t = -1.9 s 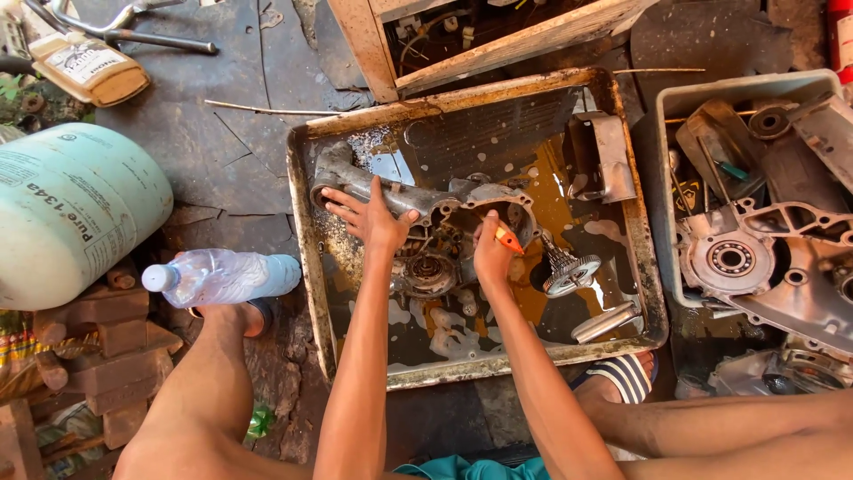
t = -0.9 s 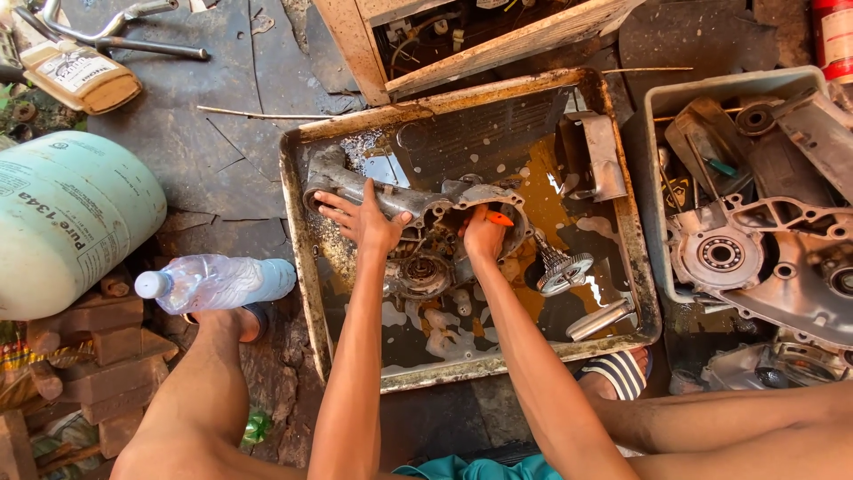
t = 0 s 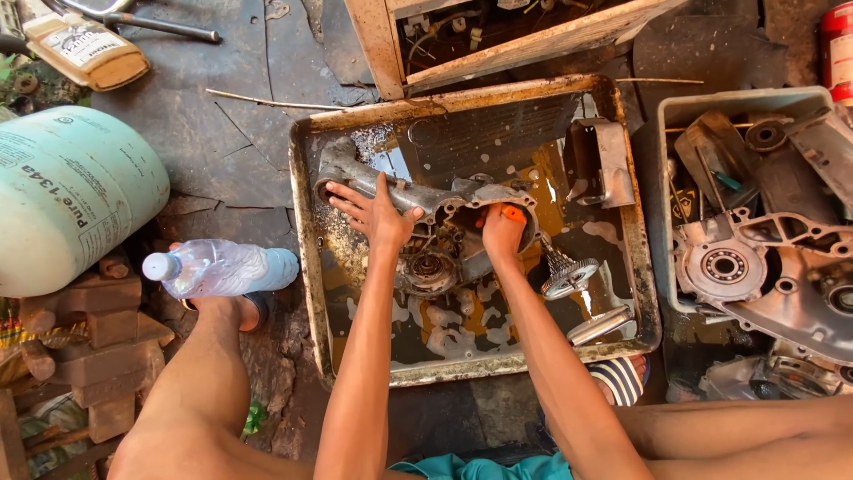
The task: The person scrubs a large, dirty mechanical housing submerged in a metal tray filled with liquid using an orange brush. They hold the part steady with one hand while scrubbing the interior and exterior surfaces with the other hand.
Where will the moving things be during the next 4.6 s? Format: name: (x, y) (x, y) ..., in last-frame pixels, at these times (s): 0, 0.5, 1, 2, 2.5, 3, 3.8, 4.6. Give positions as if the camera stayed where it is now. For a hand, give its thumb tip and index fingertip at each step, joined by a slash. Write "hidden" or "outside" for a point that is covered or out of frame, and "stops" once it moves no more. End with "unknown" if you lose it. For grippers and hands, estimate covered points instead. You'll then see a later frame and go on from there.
orange-handled brush: (509, 213) (501, 219) (478, 238) (509, 322) (518, 295) (502, 261) (491, 239) (479, 239)
right hand: (496, 206)/(478, 223) (486, 210)/(476, 237) (494, 232)/(495, 231) (517, 319)/(500, 334) (517, 287)/(510, 304) (499, 252)/(511, 268) (502, 236)/(503, 236) (500, 234)/(500, 243)

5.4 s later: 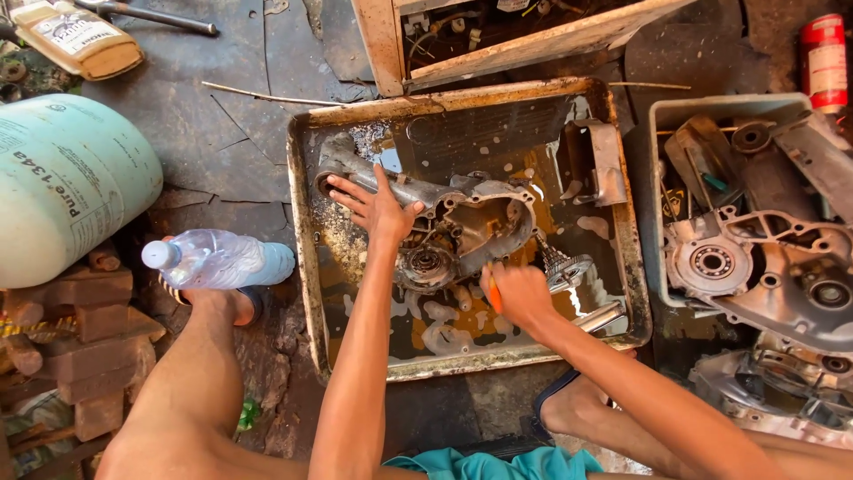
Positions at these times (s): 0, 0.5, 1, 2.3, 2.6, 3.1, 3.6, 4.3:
orange-handled brush: (493, 287) (522, 309) (541, 270) (515, 311) (571, 268) (581, 231) (593, 241) (537, 294)
right hand: (485, 277)/(498, 287) (514, 307)/(527, 310) (534, 257)/(538, 277) (509, 308)/(514, 322) (571, 257)/(554, 277) (577, 226)/(568, 245) (588, 231)/(578, 252) (536, 279)/(530, 303)

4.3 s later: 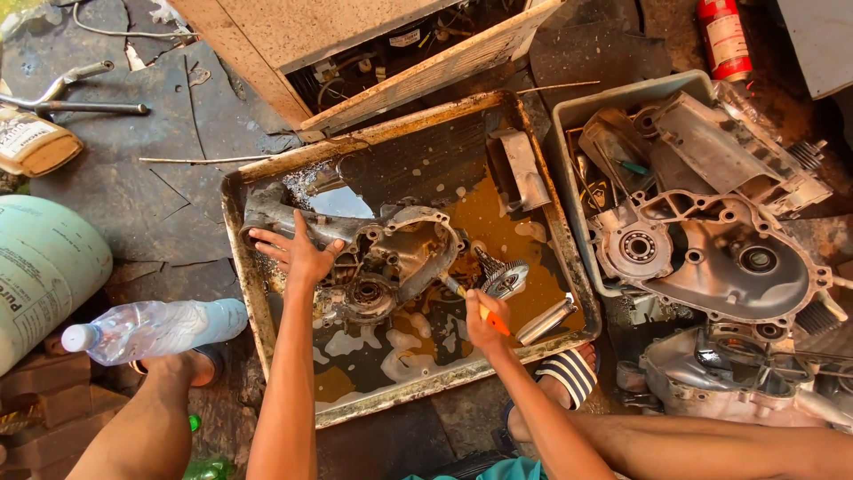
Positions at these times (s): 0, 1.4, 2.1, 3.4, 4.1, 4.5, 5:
orange-handled brush: (476, 305) (429, 188) (481, 237) (504, 218) (499, 239) (454, 345) (486, 262)
right hand: (472, 290)/(471, 315) (423, 187)/(434, 206) (477, 228)/(472, 258) (491, 219)/(495, 236) (489, 236)/(497, 249) (448, 338)/(446, 338) (485, 252)/(474, 274)

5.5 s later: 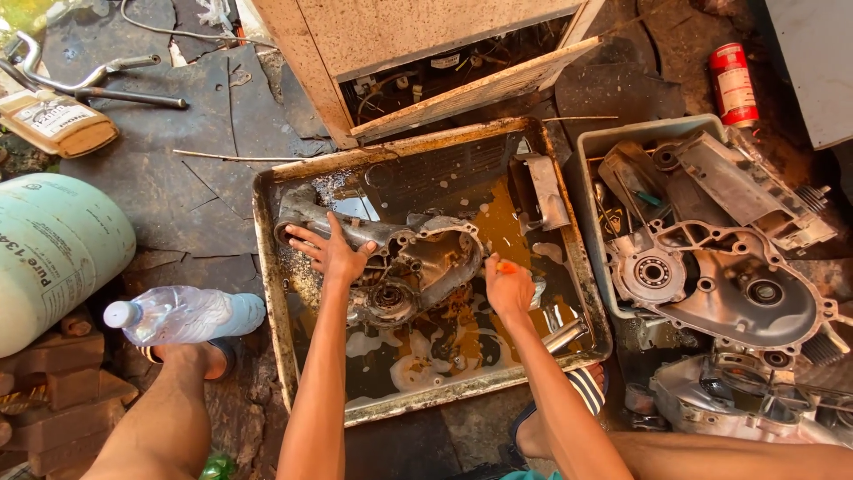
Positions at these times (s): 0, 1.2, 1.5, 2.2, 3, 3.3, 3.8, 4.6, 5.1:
orange-handled brush: (498, 264) (522, 260) (512, 280) (477, 203) (474, 214) (488, 232) (498, 241) (493, 254) (456, 288)
large dirty metal engine housing: (382, 257) (383, 257) (382, 259) (388, 257) (396, 260) (404, 261) (405, 264) (397, 268) (369, 278)
left hand: (375, 243)/(329, 215) (373, 244)/(328, 216) (373, 245)/(328, 217) (358, 285)/(331, 283) (357, 288)/(348, 276) (361, 283)/(357, 271) (364, 283)/(352, 273) (354, 295)/(345, 290) (320, 294)/(313, 287)
right hand: (493, 258)/(492, 286) (516, 254)/(518, 273) (504, 272)/(494, 295) (468, 192)/(460, 219) (469, 207)/(470, 232) (485, 223)/(482, 246) (495, 233)/(489, 254) (485, 245)/(478, 265) (458, 282)/(446, 303)

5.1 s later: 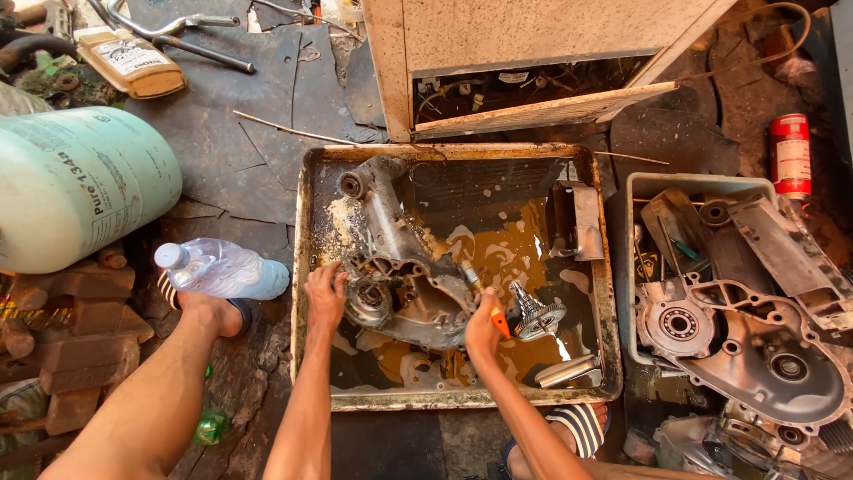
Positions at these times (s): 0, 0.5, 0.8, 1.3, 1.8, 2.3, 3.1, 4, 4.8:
orange-handled brush: (484, 296) (502, 332) (493, 352) (499, 350) (494, 349) (499, 358) (502, 331) (510, 300) (473, 248)
left hand: (345, 275)/(340, 267) (319, 265)/(319, 252) (401, 227)/(402, 214) (442, 226)/(428, 213) (441, 226)/(427, 216) (444, 227)/(430, 219) (445, 229)/(432, 221) stops
right hand: (487, 291)/(470, 309) (500, 318)/(487, 336) (488, 341)/(483, 355) (504, 342)/(485, 357) (492, 336)/(484, 354) (493, 349)/(484, 367) (499, 321)/(478, 334) (499, 295)/(492, 317) (467, 245)/(472, 268)

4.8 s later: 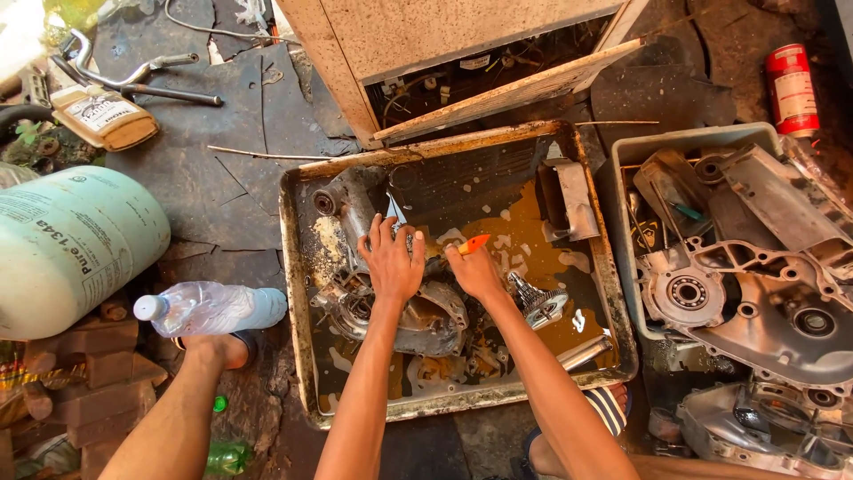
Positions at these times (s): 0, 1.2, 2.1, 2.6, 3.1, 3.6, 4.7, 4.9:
orange-handled brush: (457, 249) (470, 246) (482, 259) (485, 262) (482, 262) (491, 262) (501, 345) (504, 332)
right hand: (450, 248)/(459, 270) (463, 242)/(464, 268) (478, 256)/(484, 277) (478, 259)/(483, 272) (473, 256)/(474, 278) (484, 259)/(488, 278) (498, 329)/(486, 351) (502, 318)/(486, 343)

